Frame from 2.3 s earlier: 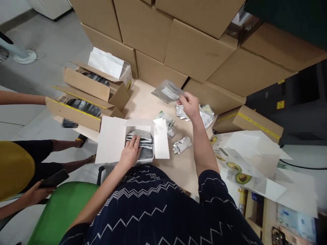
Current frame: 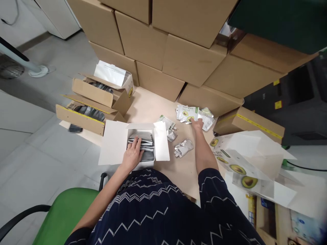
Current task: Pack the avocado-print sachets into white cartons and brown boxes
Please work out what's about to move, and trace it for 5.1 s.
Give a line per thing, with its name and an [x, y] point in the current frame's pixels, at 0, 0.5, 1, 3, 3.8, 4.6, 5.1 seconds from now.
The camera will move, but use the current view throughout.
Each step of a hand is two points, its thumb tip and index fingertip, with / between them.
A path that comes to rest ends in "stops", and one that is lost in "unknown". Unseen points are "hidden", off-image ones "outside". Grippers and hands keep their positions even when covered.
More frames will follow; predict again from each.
white avocado-print sachet: [188, 114] [185, 112] [181, 110] [141, 131] [141, 131] hidden hidden
silver foil sachet with label: [207, 121] [207, 121] hidden hidden [192, 113] [157, 124] [141, 129]

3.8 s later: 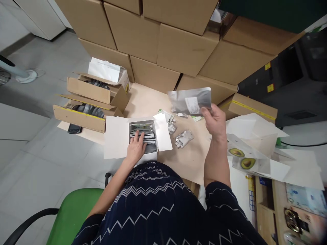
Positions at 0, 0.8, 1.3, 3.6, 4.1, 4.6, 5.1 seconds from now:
silver foil sachet with label: [190, 101] [155, 117] [140, 124] hidden hidden hidden hidden
green spouted pouch: hidden [197, 110] [197, 110] hidden [210, 123] [159, 143] [139, 123]
left hand: [145, 143]/[143, 133] [145, 143]/[143, 133] [145, 143]/[143, 133] [145, 143]/[143, 133] [143, 142]/[143, 132] [141, 141]/[141, 131] [149, 132]/[142, 120]

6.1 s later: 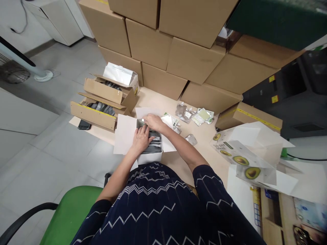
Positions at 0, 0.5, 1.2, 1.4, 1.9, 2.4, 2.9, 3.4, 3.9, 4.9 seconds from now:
white avocado-print carton: [149, 139] [150, 139] [150, 139] [154, 139] [163, 138] [164, 135] [167, 135] [167, 131] [167, 133] [150, 116]
green spouted pouch: [145, 123] [147, 125] [160, 128] [160, 128] [160, 128] hidden hidden hidden hidden hidden
left hand: [153, 137]/[149, 127] [153, 138]/[150, 129] [139, 153]/[135, 157] [139, 144]/[137, 148] [145, 125]/[142, 124] [146, 129]/[143, 120] [160, 141]/[164, 138] [150, 130]/[150, 124] [146, 128]/[151, 132] [145, 128]/[141, 118]
right hand: [145, 122]/[144, 122] [149, 125]/[148, 124] [163, 121]/[160, 117] [172, 125]/[171, 123] [183, 145]/[184, 137] [173, 143]/[172, 131] [184, 140]/[176, 139] [182, 136]/[181, 136] [180, 135]/[180, 124] [159, 125]/[158, 111]

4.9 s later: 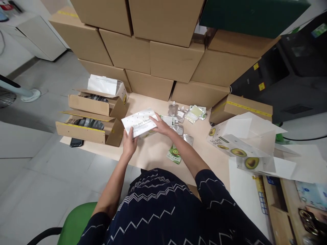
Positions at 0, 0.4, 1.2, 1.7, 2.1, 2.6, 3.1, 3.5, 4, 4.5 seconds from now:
white avocado-print carton: [141, 124] [142, 100] [142, 95] stops
white avocado-print carton: [237, 134] [237, 134] [242, 134] [222, 151] [147, 131] [150, 141] [148, 140] stops
left hand: [138, 136]/[132, 127] [145, 140]/[143, 134] [160, 152]/[162, 149] [161, 154]/[163, 151] [121, 147]/[121, 145] [149, 139]/[148, 140] [142, 167]/[146, 154] [144, 161]/[147, 154] [145, 157]/[145, 156] [145, 159]/[143, 159]
right hand: [151, 130]/[149, 116] [146, 108]/[150, 96] [233, 141]/[246, 135] [255, 149]/[253, 148] [172, 146]/[171, 146] [172, 150]/[165, 149] [166, 146]/[162, 143] [158, 130]/[156, 118] [162, 122]/[160, 120] [186, 149]/[184, 144]

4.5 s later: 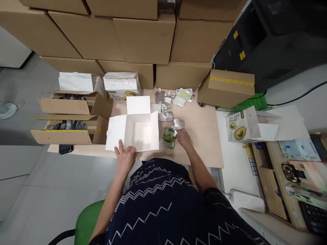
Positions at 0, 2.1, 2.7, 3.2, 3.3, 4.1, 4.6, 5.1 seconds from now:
white avocado-print carton: [138, 131] [144, 133] stops
pale green sachet: [182, 95] [183, 98] [141, 144] [143, 149] [144, 150] hidden hidden hidden
silver spouted pouch: [179, 125] [182, 129] [182, 129] [182, 129] [182, 129] [182, 128] [182, 127] [186, 124]
left hand: [137, 151]/[136, 152] [142, 153]/[144, 152] [140, 151]/[139, 147] [138, 150]/[142, 149] [139, 151]/[142, 150] [141, 154]/[148, 152] [145, 155]/[149, 153] [146, 153]/[152, 151]
right hand: [178, 134]/[176, 130] [180, 101]/[183, 101] [148, 139]/[149, 142] [147, 153]/[147, 152] [147, 155]/[148, 153] [181, 130]/[182, 125] [185, 137]/[185, 132] [192, 126]/[190, 124]

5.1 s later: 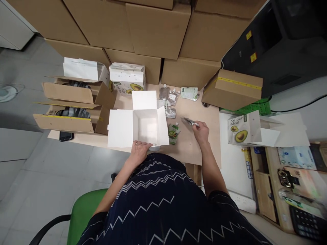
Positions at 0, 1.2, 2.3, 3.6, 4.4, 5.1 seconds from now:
silver spouted pouch: [189, 122] [152, 143] hidden hidden hidden hidden
green spouted pouch: [173, 133] [173, 133] [172, 134] [149, 139] [151, 140] [152, 140]
silver spouted pouch: [171, 113] [171, 113] [171, 113] [171, 113] [178, 119] [184, 124]
left hand: [146, 147]/[152, 146] [146, 147]/[147, 143] [144, 147]/[152, 139] [145, 147]/[147, 136] stops
right hand: [195, 125]/[193, 122] [145, 140]/[147, 142] [174, 128]/[175, 128] [147, 135]/[144, 136] unknown

